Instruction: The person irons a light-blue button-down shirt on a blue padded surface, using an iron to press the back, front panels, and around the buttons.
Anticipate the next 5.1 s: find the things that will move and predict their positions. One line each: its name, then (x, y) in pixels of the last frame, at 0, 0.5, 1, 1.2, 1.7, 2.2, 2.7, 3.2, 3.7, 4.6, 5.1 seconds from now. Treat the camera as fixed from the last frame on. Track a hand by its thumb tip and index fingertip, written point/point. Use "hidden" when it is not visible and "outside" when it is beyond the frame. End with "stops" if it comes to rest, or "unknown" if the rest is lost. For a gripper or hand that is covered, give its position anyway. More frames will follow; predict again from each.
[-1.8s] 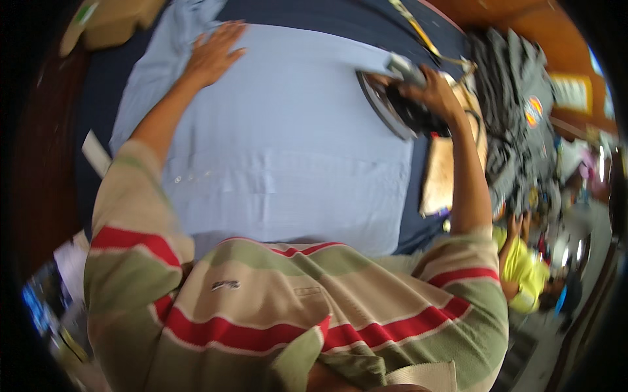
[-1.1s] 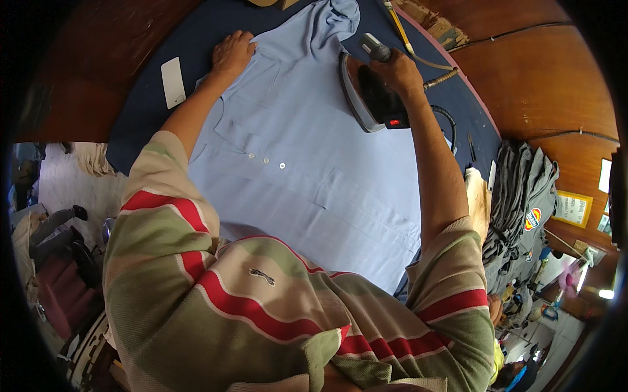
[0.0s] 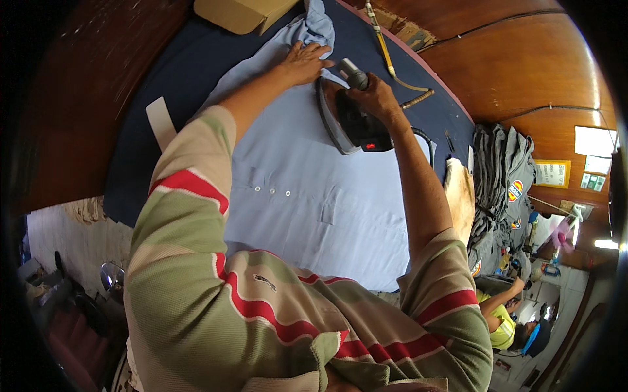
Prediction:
black and silver steam iron: (353, 116) (352, 110) (352, 107) (346, 102) (345, 93) (359, 116) (310, 140) (264, 118) (257, 104) (318, 137) (255, 118)
light-blue buttoned shirt: (309, 181) (308, 184) (308, 184) (307, 185) (308, 184) (309, 183) (296, 192) (294, 189) stops
left hand: (315, 72)/(325, 65) (307, 65)/(313, 55) (300, 63)/(317, 48) (300, 62)/(317, 43) (301, 62)/(317, 42) (314, 51)/(311, 50) (235, 58)/(235, 46) (204, 106)/(196, 106) (199, 98)/(198, 99) (229, 94)/(232, 72) (166, 148)/(154, 133)
right hand: (350, 91)/(360, 84) (351, 84)/(362, 77) (350, 82)/(360, 75) (343, 75)/(355, 67) (341, 66)/(352, 59) (356, 89)/(368, 82) (305, 126)/(311, 105) (249, 97)/(258, 79) (228, 82)/(244, 62) (307, 117)/(316, 97) (228, 104)/(245, 78)

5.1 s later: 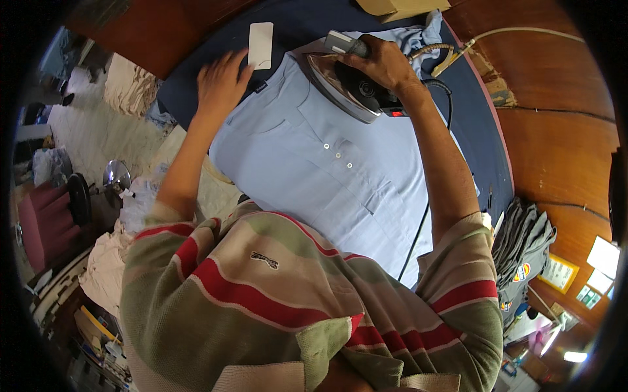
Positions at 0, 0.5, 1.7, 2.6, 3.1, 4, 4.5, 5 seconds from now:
black and silver steam iron: (353, 83) (332, 80) (306, 90) (316, 77) (365, 93) (386, 131) (381, 102) (359, 74)
left hand: (253, 68)/(247, 50) (229, 100)/(223, 98) (221, 109)/(217, 116) (219, 110)/(214, 117) (220, 111)/(215, 108) (298, 56)/(287, 46) (291, 52)/(287, 47) (293, 51)/(287, 48)
right hand: (339, 58)/(358, 47) (305, 50)/(325, 43) (280, 88)/(289, 60) (289, 67)/(302, 46) (348, 72)/(362, 59) (379, 115)/(392, 100) (381, 76)/(391, 67) (347, 46)/(360, 31)

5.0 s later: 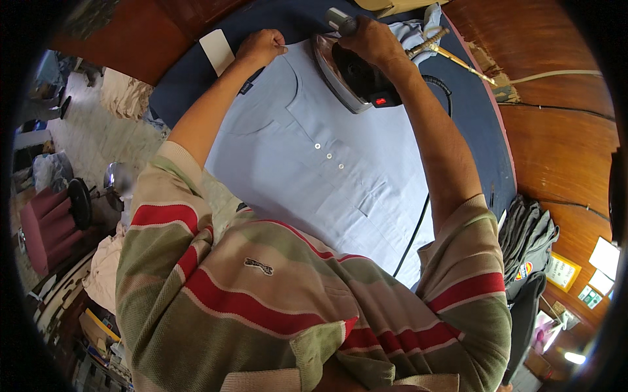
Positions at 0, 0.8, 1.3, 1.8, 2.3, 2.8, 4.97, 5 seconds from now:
black and silver steam iron: (353, 73) (327, 78) (304, 105) (303, 106) (362, 114) (337, 64) (331, 153) (327, 155)
left hand: (286, 49)/(280, 47) (212, 67)/(214, 56) (195, 89)/(193, 77) stops
right hand: (340, 43)/(354, 27) (307, 45)/(326, 34) (279, 65)/(307, 56) (286, 61)/(313, 56) (353, 70)/(369, 64) (316, 30)/(328, 17) (332, 126)/(345, 96) (329, 127)/(343, 97)

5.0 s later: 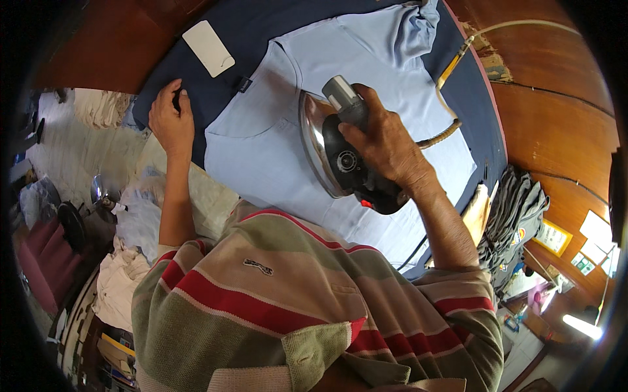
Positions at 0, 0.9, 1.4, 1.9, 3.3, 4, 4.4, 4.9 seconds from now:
black and silver steam iron: (344, 154) (328, 147) (326, 140) (326, 138) (325, 134) (309, 93) (318, 130) (289, 122)
right hand: (346, 126)/(356, 92) (334, 125)/(350, 93) (332, 116)/(347, 86) (331, 111)/(347, 82) (311, 88)/(326, 54) (292, 52)/(309, 20) (308, 81)/(331, 58) (292, 73)/(320, 80)

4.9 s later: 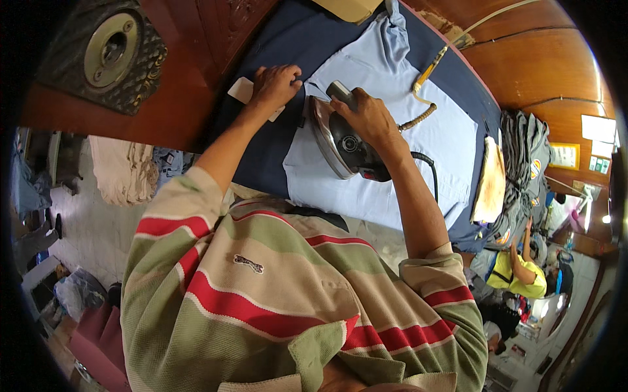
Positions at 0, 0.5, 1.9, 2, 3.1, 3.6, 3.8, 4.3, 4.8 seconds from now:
black and silver steam iron: (345, 140) (342, 136) (367, 153) (368, 151) (415, 184) (490, 196) (494, 189) stops
light-blue buttoned shirt: (378, 191) (378, 193) (369, 207) (368, 207) (359, 148) (390, 157) (390, 157) (390, 157) (373, 164)
left hand: (299, 86)/(298, 76) (308, 78)/(305, 77) (327, 95)/(329, 93) (325, 94)/(327, 92) (323, 93)/(325, 89) (330, 135)/(326, 112) (326, 135)/(323, 113) (338, 120)/(335, 99) (332, 45)/(326, 32)
right hand: (338, 104)/(354, 103) (336, 97)/(351, 103) (369, 121)/(380, 127) (367, 119)/(379, 124) (421, 156)/(426, 152) (492, 179)/(497, 167) (499, 177)/(504, 167) (469, 151)/(477, 142) (468, 130)/(475, 131)

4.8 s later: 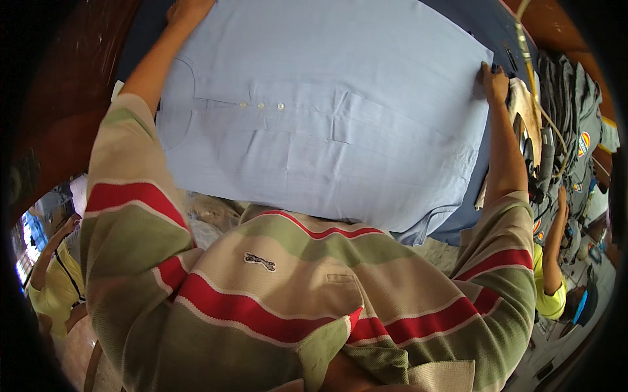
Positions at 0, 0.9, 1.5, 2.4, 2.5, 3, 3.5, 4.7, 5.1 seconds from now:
light-blue buttoned shirt: (324, 113) (336, 94) (334, 83) (331, 87) (331, 87) (330, 82) (331, 85) (333, 78) (333, 84)
white card tag: (118, 90) (118, 90) (118, 90) (142, 54) (137, 57) stops
left hand: outside (171, 119)/(156, 113) (176, 80)/(163, 74) (155, 51)/(138, 44) (178, 27)/(162, 18) (181, 19)/(176, 13) (226, 29)/(217, 25) outside outside
right hand: (480, 59)/(492, 63) (438, 178)/(460, 164) (462, 157)/(474, 143) (453, 110)/(467, 96) (453, 110)/(467, 96) (451, 111)/(465, 96) (449, 109)/(464, 95) (485, 33)/(488, 29) (471, 60)/(481, 49)

